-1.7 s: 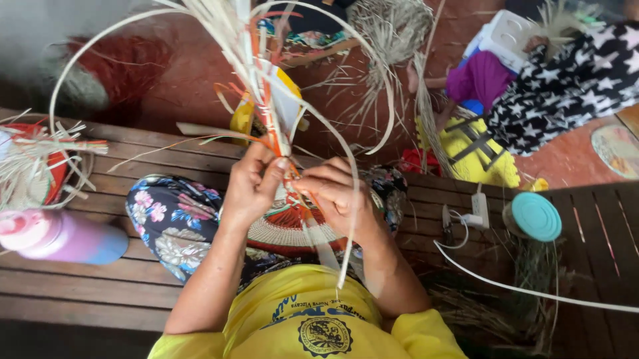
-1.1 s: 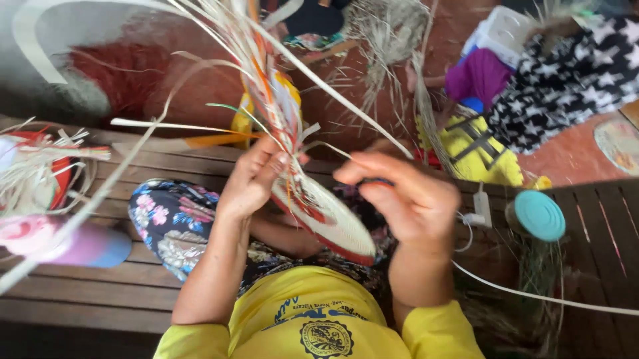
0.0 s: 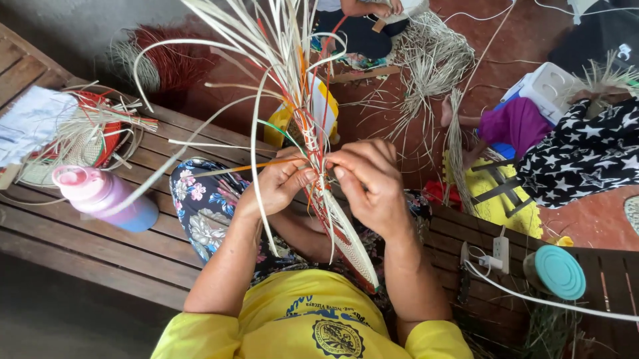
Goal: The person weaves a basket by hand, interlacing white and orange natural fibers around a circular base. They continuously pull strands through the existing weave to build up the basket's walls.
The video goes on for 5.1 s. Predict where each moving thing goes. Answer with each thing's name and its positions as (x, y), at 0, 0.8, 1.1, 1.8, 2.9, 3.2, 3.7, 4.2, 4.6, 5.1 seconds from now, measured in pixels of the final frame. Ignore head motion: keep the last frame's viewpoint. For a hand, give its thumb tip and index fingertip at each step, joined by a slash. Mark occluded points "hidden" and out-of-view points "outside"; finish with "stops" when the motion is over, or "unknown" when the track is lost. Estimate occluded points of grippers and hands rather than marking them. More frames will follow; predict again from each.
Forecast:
woven white and orange basket piece with loose fibers: (334, 219) (335, 219) (338, 220) (340, 221) (338, 217) (336, 219) (333, 215) (336, 214) (325, 209) (336, 204)
left hand: (318, 170)/(320, 173) (327, 173)/(314, 186) (326, 172)/(329, 177) (326, 170)/(321, 189) (315, 173)/(314, 181) (317, 168)/(315, 183) (323, 169)/(314, 185) (318, 167)/(316, 176) (330, 159)/(331, 167) (334, 149)/(340, 148)
right hand: (337, 167)/(327, 160) (335, 165)/(335, 151) (324, 168)/(326, 168) (329, 188)/(319, 187) (324, 168)/(324, 150) (315, 198)/(314, 197) (322, 178)/(320, 171) (331, 174)/(329, 164) (329, 183)/(326, 180) (352, 170)/(338, 164)

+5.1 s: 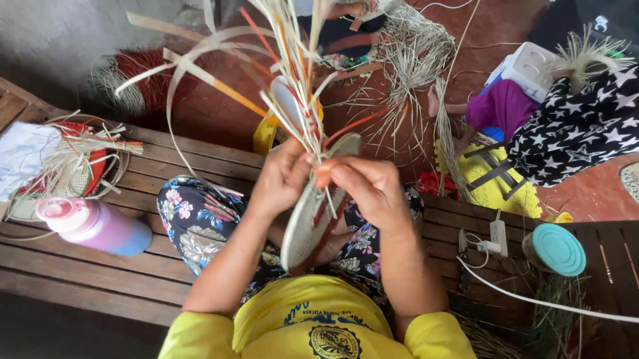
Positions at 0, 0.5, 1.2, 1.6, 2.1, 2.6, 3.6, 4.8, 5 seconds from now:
woven white and orange basket piece with loose fibers: (318, 207) (315, 215) (309, 221) (308, 219) (310, 215) (303, 216) (319, 215) (326, 213) (327, 209)
left hand: (311, 152)/(317, 151) (311, 170)/(331, 150) (316, 169)/(321, 166) (309, 165)/(313, 158) (311, 164)/(308, 171) (307, 160)/(309, 170) (319, 165)/(318, 170) (322, 160)/(325, 159) (312, 157)/(325, 152)
right hand: (327, 172)/(313, 168) (335, 149)/(335, 150) (312, 176)/(306, 157) (316, 178)/(304, 179) (324, 147)/(320, 137) (310, 201)/(304, 200) (326, 169)/(323, 157) (381, 160)/(360, 142) (335, 171)/(333, 153)

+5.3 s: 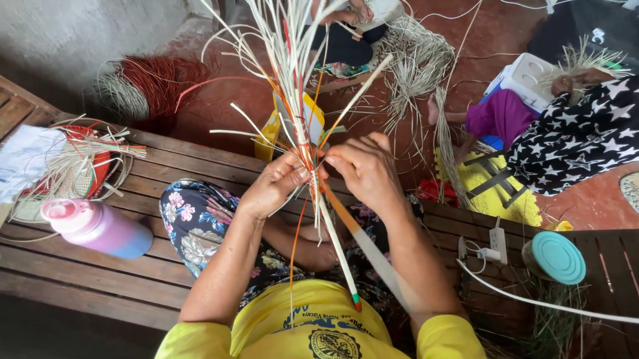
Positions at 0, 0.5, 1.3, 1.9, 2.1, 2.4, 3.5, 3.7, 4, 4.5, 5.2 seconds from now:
woven white and orange basket piece with loose fibers: (324, 214) (327, 215) (324, 215) (323, 218) (321, 219) (320, 214) (308, 221) (307, 221) (298, 225) (308, 223) (298, 224)
left hand: (309, 172)/(323, 154) (313, 171)/(317, 167) (312, 168)/(314, 176) (307, 169)/(314, 175) (304, 165)/(310, 166) (307, 166)/(306, 158) (302, 169)/(311, 164) (308, 169)/(306, 169) (303, 167)/(305, 172) (308, 167)/(309, 174) (300, 159)/(304, 175)
right hand: (327, 159)/(326, 159) (313, 171)/(308, 164) (314, 177)/(309, 175) (308, 184)/(303, 180) (310, 194)/(305, 192) (313, 163)/(300, 150) (320, 160)/(316, 152) (302, 164)/(300, 146) (290, 200)/(284, 202) (305, 175)/(294, 179) (290, 203)/(289, 203)

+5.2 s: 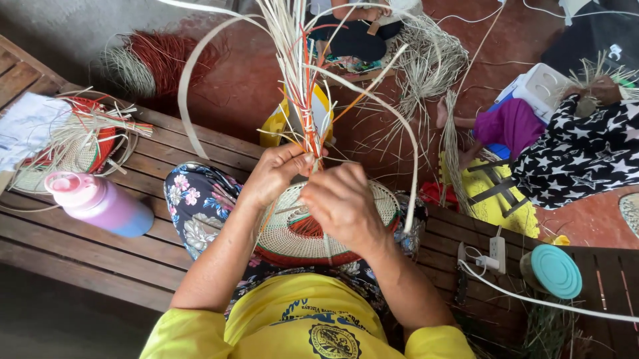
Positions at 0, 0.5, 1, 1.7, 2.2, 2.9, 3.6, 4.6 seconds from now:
woven white and orange basket piece with loose fibers: (310, 219) (324, 219) (324, 218) (319, 219) (324, 219) (332, 218) stops
left hand: (316, 154)/(318, 170) (329, 162)/(327, 176) (325, 167)/(319, 177) (322, 162)/(313, 181) (322, 172)/(318, 168) (321, 167)/(337, 157) (317, 160)/(323, 168) (327, 163)/(315, 179)
right hand: (304, 197)/(302, 197) (327, 182)/(322, 180) (335, 144)/(333, 134) (317, 195)/(324, 184) (332, 154)/(324, 146) (335, 141)/(335, 146) (318, 177)/(316, 174) (342, 160)/(328, 145)

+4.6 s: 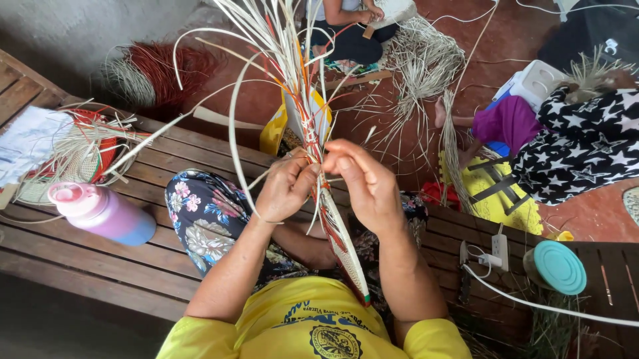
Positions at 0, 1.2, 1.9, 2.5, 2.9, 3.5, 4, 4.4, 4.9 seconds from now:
left hand: (324, 164)/(312, 180) (316, 163)/(311, 179) (317, 152)/(311, 155) (323, 173)/(339, 154) (328, 167)/(342, 156) (324, 157)/(334, 158) (335, 165)/(336, 166) (329, 157)/(329, 167) (328, 158)/(329, 165)
right hand: (337, 160)/(323, 146) (319, 172)/(318, 174) (315, 139)/(308, 134) (349, 165)/(348, 164) (345, 164)/(349, 141) (330, 181)/(316, 180) (334, 151)/(335, 146) (332, 184)/(332, 178) (337, 176)/(329, 171)

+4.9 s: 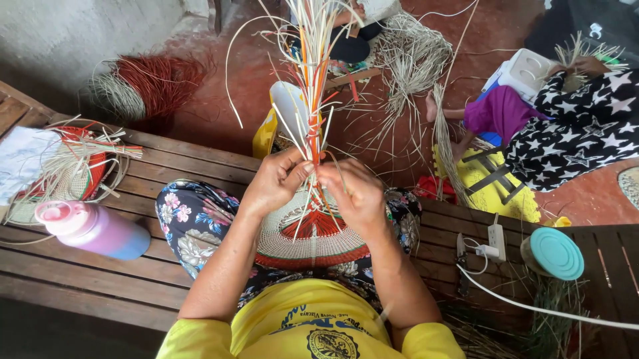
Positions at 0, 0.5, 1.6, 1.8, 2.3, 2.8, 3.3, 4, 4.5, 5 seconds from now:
left hand: (313, 160)/(315, 167) (318, 164)/(313, 173) (311, 183)/(326, 172) (310, 183)/(320, 172) (315, 177)/(317, 169) (311, 169)/(317, 169) (309, 166)/(312, 159) (317, 166)/(319, 171) stops
right hand: (322, 178)/(314, 173) (320, 165)/(316, 142) (324, 144)/(323, 147) (326, 167)/(326, 155) (307, 168)/(302, 164) (311, 176)/(307, 172) (318, 170)/(308, 161) (331, 156)/(329, 155) (327, 173)/(307, 174) (327, 168)/(328, 157)

